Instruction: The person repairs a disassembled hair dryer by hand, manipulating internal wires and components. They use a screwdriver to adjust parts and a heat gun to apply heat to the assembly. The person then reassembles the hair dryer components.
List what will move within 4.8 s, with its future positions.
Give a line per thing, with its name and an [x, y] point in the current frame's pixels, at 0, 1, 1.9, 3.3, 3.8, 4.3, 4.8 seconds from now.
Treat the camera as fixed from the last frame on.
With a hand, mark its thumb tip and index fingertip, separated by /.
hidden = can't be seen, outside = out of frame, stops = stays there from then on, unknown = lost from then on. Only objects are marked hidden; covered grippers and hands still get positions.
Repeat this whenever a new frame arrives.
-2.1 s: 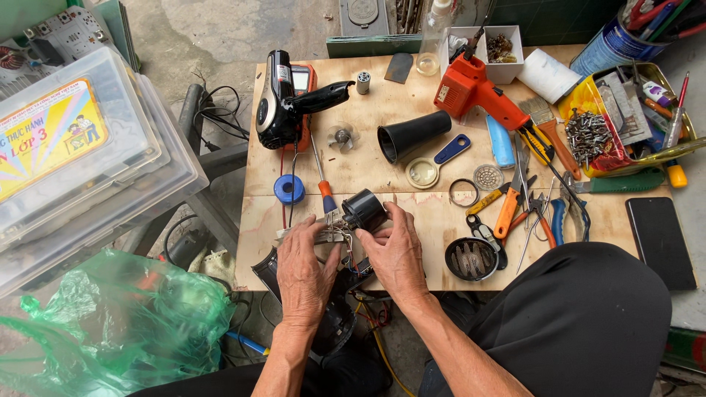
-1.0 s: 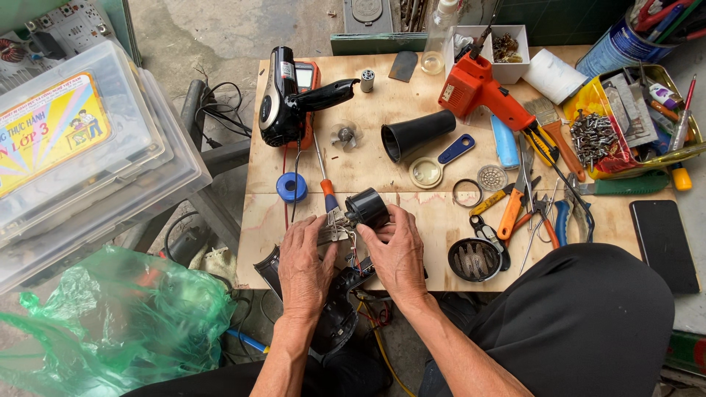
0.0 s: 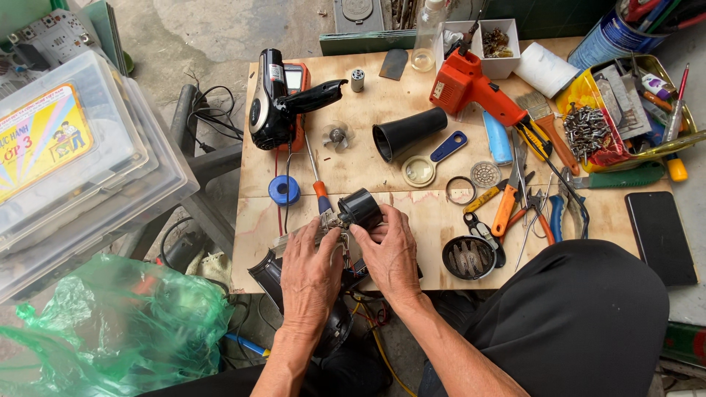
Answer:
left hand: [336, 251]/[336, 230] [329, 249]/[338, 227] [331, 255]/[340, 227] [324, 250]/[324, 216] stops

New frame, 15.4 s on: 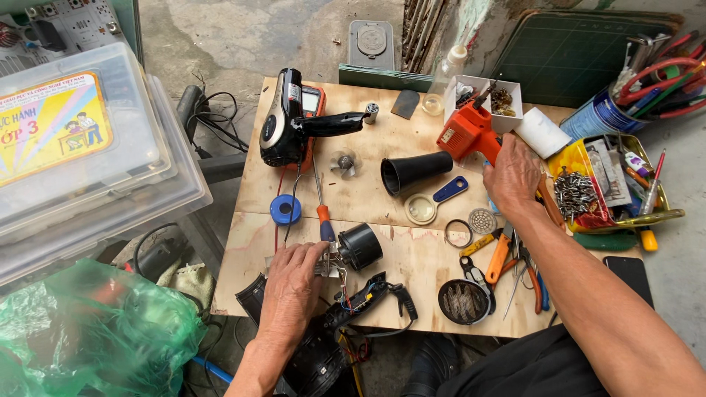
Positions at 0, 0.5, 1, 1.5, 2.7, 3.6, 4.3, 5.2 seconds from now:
orange soldering gun: [471, 133] [505, 94] [608, 60] [571, 96] [556, 99] [445, 306] [410, 309] [404, 310]
right hand: [486, 168]/[504, 141] [510, 139]/[540, 98] [561, 88]/[564, 81] [540, 122]/[545, 126] [526, 122]/[530, 131] [411, 332]/[436, 275] [405, 333]/[392, 311] [390, 334]/[392, 302]

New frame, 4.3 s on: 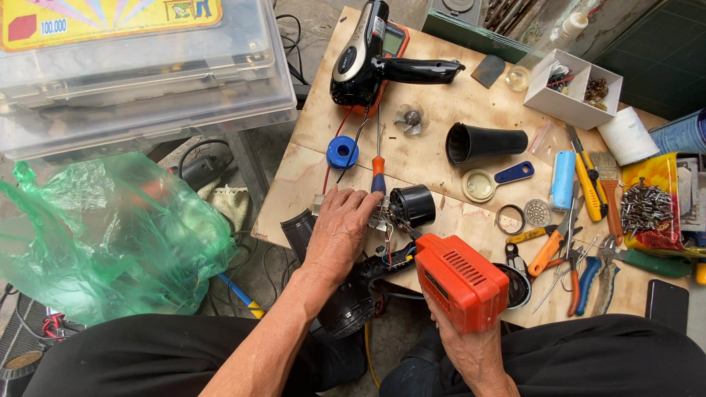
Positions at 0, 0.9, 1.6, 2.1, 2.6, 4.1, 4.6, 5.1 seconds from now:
orange soldering gun: [459, 280] [456, 279] [451, 281] [449, 282] [448, 281] [445, 282] [478, 286] [489, 200]
right hand: [440, 302]/[435, 278] [428, 299]/[441, 268] [424, 301]/[442, 268] [424, 301]/[445, 271] [424, 300]/[442, 272] [451, 298]/[426, 282] [438, 285]/[449, 264] [441, 216]/[442, 231]

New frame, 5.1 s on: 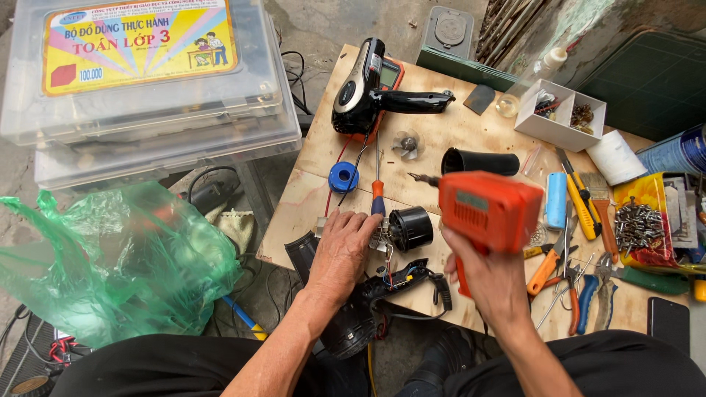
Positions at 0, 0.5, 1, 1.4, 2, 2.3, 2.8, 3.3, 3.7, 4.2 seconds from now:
orange soldering gun: [487, 215] [454, 165] stops
right hand: [443, 231]/[445, 245] [420, 176]/[421, 198] [423, 179]/[420, 196] [424, 181]/[422, 199] [426, 181]/[424, 195] [424, 180]/[420, 193] stops

